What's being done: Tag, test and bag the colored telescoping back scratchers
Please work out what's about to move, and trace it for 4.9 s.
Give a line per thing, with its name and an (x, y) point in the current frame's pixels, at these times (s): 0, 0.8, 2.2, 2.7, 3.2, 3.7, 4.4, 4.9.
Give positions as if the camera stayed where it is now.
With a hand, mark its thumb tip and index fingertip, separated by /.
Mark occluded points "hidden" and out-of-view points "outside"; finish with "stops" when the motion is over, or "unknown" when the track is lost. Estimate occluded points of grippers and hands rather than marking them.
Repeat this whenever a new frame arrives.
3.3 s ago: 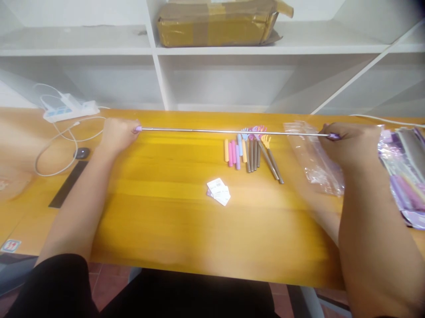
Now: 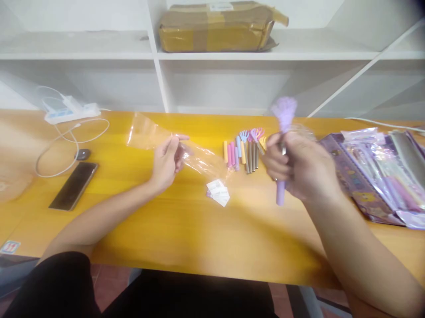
purple telescoping back scratcher: (283, 152) (236, 171) (234, 179) (235, 177) (229, 180) (224, 180) (227, 168) (224, 174)
clear plastic bag: (179, 148) (182, 162) (189, 167) (187, 166) (187, 168) (190, 172) (187, 164) (184, 171)
left hand: (178, 137)/(187, 140) (202, 160)/(201, 160) (209, 168)/(216, 171) (206, 163)/(213, 171) (208, 168)/(217, 176) (213, 173)/(221, 177) (207, 167)/(212, 174) (215, 179)/(207, 194)
right hand: (288, 130)/(273, 145) (231, 170)/(246, 187) (229, 176)/(225, 165) (231, 175)/(230, 159) (222, 176)/(226, 157) (218, 178)/(221, 157) (235, 172)/(230, 159) (234, 178)/(227, 163)

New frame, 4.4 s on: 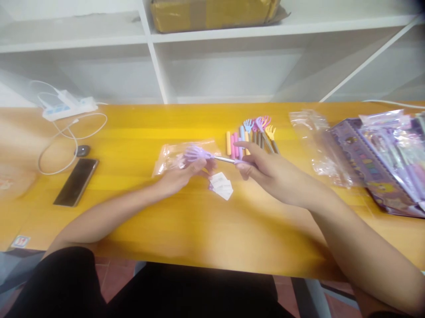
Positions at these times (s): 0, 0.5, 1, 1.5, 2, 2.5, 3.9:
purple telescoping back scratcher: (229, 161) (226, 167) (201, 181) (189, 167) (185, 177) (179, 177) (199, 158)
clear plastic bag: (186, 157) (183, 164) (180, 176) (158, 164) (179, 176) (175, 175) (197, 154)
left hand: (207, 160)/(214, 167) (216, 173)/(208, 188) (221, 190)/(217, 193) (210, 176)/(208, 176) (220, 197)/(213, 200) (221, 204)/(213, 206) (216, 176)/(214, 175)
right hand: (238, 164)/(232, 151) (236, 171)/(229, 155) (220, 184)/(215, 151) (234, 177)/(236, 176) (218, 190)/(225, 181) (209, 192)/(217, 191) (213, 183)/(212, 183)

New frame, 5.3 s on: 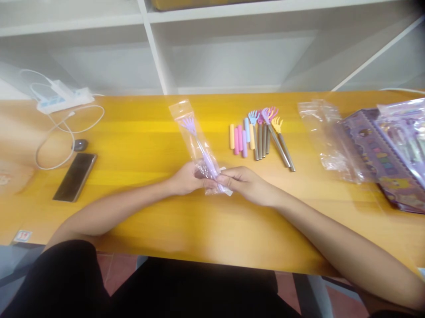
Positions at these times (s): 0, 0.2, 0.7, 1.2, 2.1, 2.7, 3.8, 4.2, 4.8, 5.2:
purple telescoping back scratcher: (203, 153) (205, 155) (192, 206) (192, 206) (189, 214) (187, 218) (188, 217) (187, 223) (190, 223) (196, 228)
clear plastic bag: (199, 148) (202, 148) (192, 201) (192, 201) (188, 211) (186, 220) (186, 218) (184, 223) (188, 223) (194, 227)
small purple and white tag card: hidden hidden hidden hidden (191, 203) (192, 208) (200, 188) (207, 150) (203, 164) (205, 166)
left hand: (220, 188)/(216, 176) (215, 192)/(214, 180) (197, 148)/(192, 142) (193, 164)/(196, 160) (190, 162)/(190, 164) (194, 170)/(189, 169) (199, 156)/(195, 154) (206, 150)/(201, 148) stops
right hand: (217, 179)/(214, 193) (218, 185)/(217, 199) (217, 190)/(224, 191) (225, 177)/(219, 172) (209, 198)/(194, 196) (206, 203)/(195, 200) (210, 190)/(197, 190) (218, 152)/(212, 151) (217, 166)/(204, 166) (218, 166)/(206, 164)

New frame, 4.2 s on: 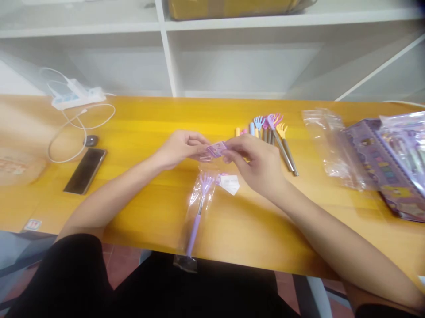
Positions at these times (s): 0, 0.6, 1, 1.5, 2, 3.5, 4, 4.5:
purple telescoping back scratcher: (199, 215) (201, 216) (206, 221) (214, 214) (215, 221) hidden hidden hidden
clear plastic bag: (199, 213) (201, 214) (206, 218) (214, 211) (215, 221) hidden hidden hidden
small purple and white tag card: (216, 150) (212, 162) (213, 166) (213, 163) (214, 173) hidden hidden hidden
black smartphone: (86, 170) (86, 170) (86, 170) (86, 170) (86, 170) (86, 170) (84, 171) (125, 182)
left hand: (216, 150)/(210, 148) (218, 155)/(212, 151) (217, 152)/(212, 148) (216, 144)/(210, 143) (221, 167)/(217, 164) unknown
right hand: (228, 152)/(221, 151) (226, 165)/(213, 165) (226, 165)/(214, 163) (220, 161)/(220, 148) (217, 167)/(225, 161) unknown

